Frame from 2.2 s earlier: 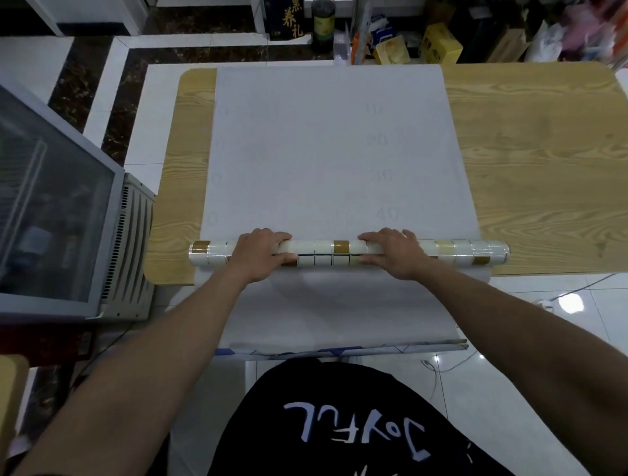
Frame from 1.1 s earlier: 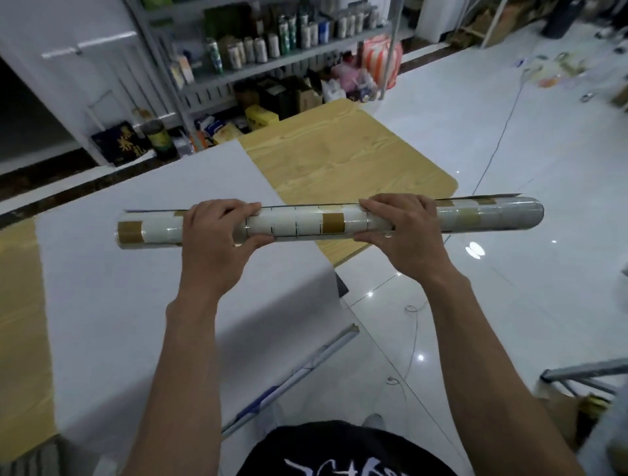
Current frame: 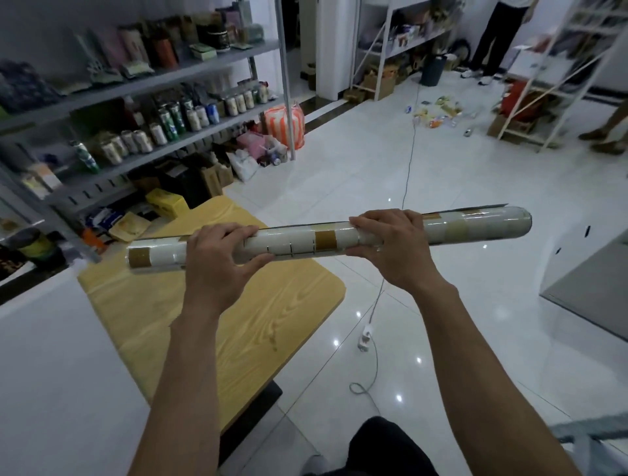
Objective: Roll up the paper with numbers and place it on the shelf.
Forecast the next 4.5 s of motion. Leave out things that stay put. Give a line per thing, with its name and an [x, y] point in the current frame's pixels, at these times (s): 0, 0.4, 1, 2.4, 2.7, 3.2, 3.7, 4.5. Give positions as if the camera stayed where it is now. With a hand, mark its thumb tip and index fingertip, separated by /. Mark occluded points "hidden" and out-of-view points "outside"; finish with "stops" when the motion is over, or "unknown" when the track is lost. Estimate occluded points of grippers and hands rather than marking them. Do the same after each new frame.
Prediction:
white paper roll with gold square tile pattern: [328, 238] [355, 184] [356, 129] [235, 58] [206, 50] [135, 16] outside outside
left hand: [271, 254]/[255, 228] [326, 183]/[307, 169] [340, 123]/[323, 115] [224, 58]/[207, 49] [193, 53]/[176, 40] [110, 19]/[92, 1] outside outside
right hand: [348, 248]/[352, 220] [380, 183]/[381, 163] [377, 120]/[374, 107] [246, 48]/[239, 40] [216, 41]/[209, 30] [143, 9]/outside outside outside

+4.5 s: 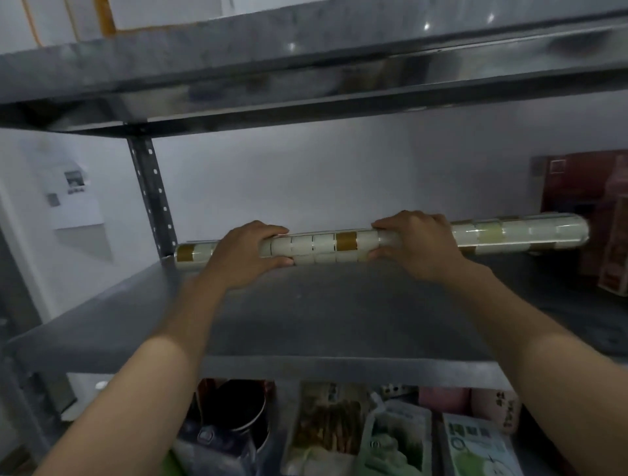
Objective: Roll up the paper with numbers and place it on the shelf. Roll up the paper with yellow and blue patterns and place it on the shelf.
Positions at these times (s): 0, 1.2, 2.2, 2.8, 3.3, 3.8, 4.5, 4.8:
white paper roll with gold square tile pattern: [365, 243] [340, 247] [346, 244] [346, 244] [346, 244] hidden hidden hidden
left hand: [293, 261]/[287, 231] [293, 251]/[290, 234] [299, 264]/[292, 230] outside/[208, 418] unknown
right hand: [367, 251]/[373, 221] [336, 248]/[345, 234] [326, 265]/[333, 230] [356, 431]/[348, 343] unknown

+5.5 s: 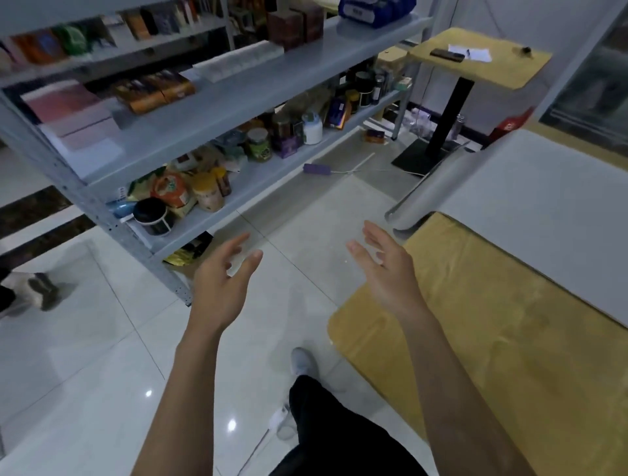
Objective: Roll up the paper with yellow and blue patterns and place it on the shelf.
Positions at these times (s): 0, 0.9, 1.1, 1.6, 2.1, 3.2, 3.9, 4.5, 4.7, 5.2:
paper sheet with yellow and blue diamond pattern and white backing: [549, 211] [549, 211] [549, 211] [549, 211] [549, 211] [549, 211] [515, 245] [508, 223] [510, 217] [509, 211]
left hand: [259, 248]/[250, 232] [270, 102]/[271, 95] [276, 91]/[278, 82] [345, 67]/[350, 61] [419, 48]/[425, 46] [457, 138]/[471, 144] [437, 167]/[446, 175] [438, 148]/[447, 154] [436, 141]/[447, 147] [444, 134]/[443, 139]
right hand: [351, 239]/[365, 218] [322, 109]/[339, 107] [320, 94]/[340, 94] [370, 76]/[391, 81] [448, 69]/[468, 79] [451, 139]/[455, 155] [427, 175]/[427, 180] [434, 156]/[432, 155] [440, 150]/[438, 150] [443, 135]/[436, 145]

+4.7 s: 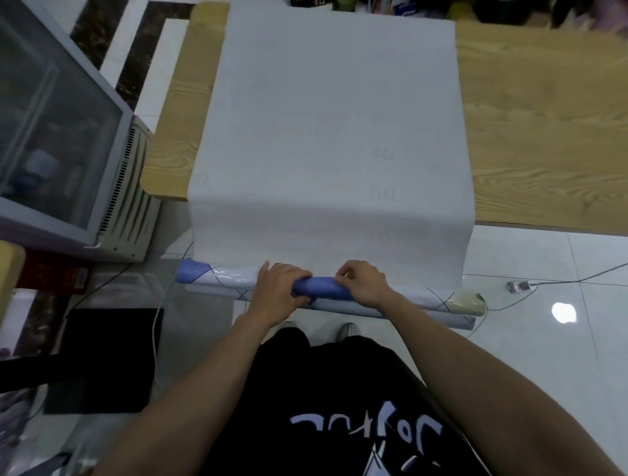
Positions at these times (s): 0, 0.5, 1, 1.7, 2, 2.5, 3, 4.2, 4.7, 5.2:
paper sheet with yellow and blue diamond pattern and white backing: [334, 167] [334, 168] [334, 166] [332, 161] [332, 159] [332, 157] [332, 157] [333, 153] stops
left hand: [311, 297]/[310, 275] [304, 289]/[299, 290] [304, 278]/[300, 281] [301, 277]/[300, 271] [298, 283]/[293, 266] [298, 274]/[291, 271] [293, 277]/[285, 272] [289, 267]/[281, 261] [285, 264]/[280, 260] [285, 267]/[276, 260]
right hand: [335, 277]/[337, 280] [322, 286]/[330, 289] [331, 286]/[342, 284] [337, 288]/[344, 276] [338, 281]/[348, 275] [340, 281]/[348, 274] [341, 293]/[349, 272] [348, 281]/[354, 263] [344, 283]/[355, 262] [345, 278]/[356, 258]

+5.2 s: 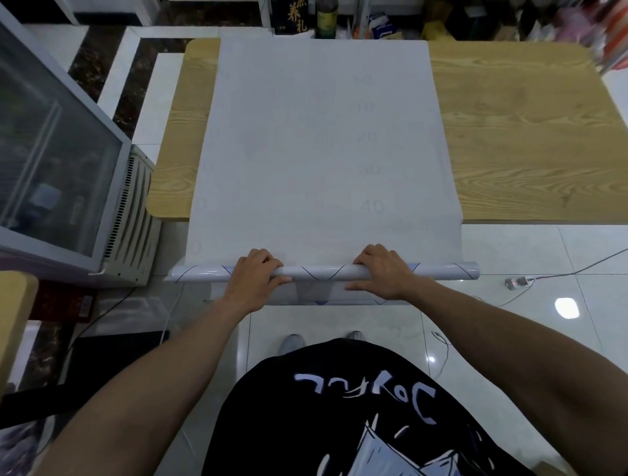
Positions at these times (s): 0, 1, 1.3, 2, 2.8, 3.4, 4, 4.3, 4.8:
paper sheet with yellow and blue diamond pattern and white backing: [324, 165] [324, 164] [324, 163] [327, 156] [328, 147] [329, 143] [334, 133] [331, 135] [329, 152]
left hand: [288, 277]/[279, 270] [284, 273]/[276, 266] [288, 275]/[276, 253] [283, 266]/[273, 253] [280, 253]/[275, 241] [277, 245]/[273, 234] [277, 234]/[274, 230] [275, 229]/[275, 228] [282, 249]/[279, 226]
right hand: [345, 282]/[354, 264] [348, 275]/[358, 262] [353, 270]/[360, 255] [358, 259]/[365, 248] [358, 266]/[365, 239] [364, 254]/[369, 232] [373, 235]/[373, 222] [367, 241]/[373, 228] [369, 237]/[373, 229]

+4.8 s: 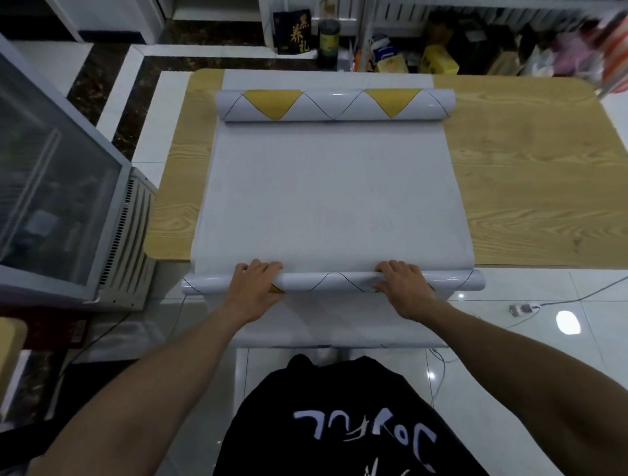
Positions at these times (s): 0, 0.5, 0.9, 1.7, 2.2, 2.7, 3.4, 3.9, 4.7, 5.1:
paper sheet with yellow and blue diamond pattern and white backing: [334, 194] [335, 194] [336, 191] [338, 190] [338, 189] [337, 179] [338, 177] [336, 178] [338, 187] [337, 195]
left hand: [285, 295]/[281, 270] [281, 290]/[278, 265] [282, 280]/[277, 264] [282, 276]/[280, 260] [285, 273]/[282, 259] [284, 257]/[278, 244] [286, 253]/[278, 242] [289, 253]/[276, 244] [287, 253]/[278, 241] [291, 265]/[279, 244]
right hand: [375, 283]/[379, 273] [371, 285]/[379, 269] [376, 278]/[378, 254] [384, 269]/[387, 251] [384, 271]/[382, 251] [393, 268]/[393, 251] [375, 254]/[381, 238] [374, 244]/[379, 237] [372, 260]/[383, 238] [376, 247]/[382, 238]

